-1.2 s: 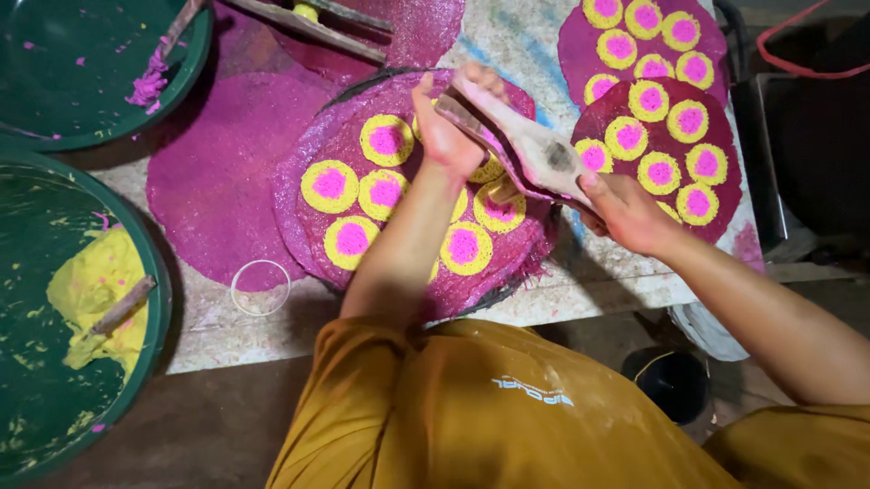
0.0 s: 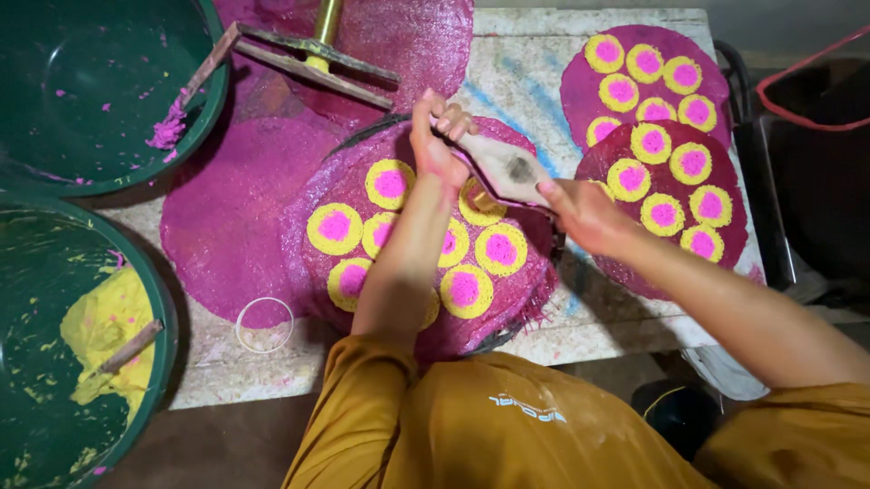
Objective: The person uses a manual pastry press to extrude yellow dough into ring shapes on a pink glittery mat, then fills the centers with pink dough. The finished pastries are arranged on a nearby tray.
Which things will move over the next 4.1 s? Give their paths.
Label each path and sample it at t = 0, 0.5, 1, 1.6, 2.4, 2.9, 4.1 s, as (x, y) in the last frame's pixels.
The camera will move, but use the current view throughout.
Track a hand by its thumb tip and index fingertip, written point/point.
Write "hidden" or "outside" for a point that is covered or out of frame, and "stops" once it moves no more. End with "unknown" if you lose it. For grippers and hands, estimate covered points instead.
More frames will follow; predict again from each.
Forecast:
wooden pastry press with brass nozzle and pink stains: (503, 171) (473, 138) (457, 134) (484, 101) (512, 156) (525, 141) (507, 97)
left hand: (428, 94)/(435, 118) (386, 49)/(399, 77) (376, 64)/(383, 89) (433, 155)/(428, 126) (447, 72)/(450, 101) (472, 180)/(466, 158) (291, 306)/(281, 279)
right hand: (543, 181)/(546, 201) (519, 151)/(519, 177) (492, 147)/(501, 160) (524, 131)/(514, 158) (552, 171)/(554, 188) (569, 171)/(558, 196) (522, 128)/(539, 117)

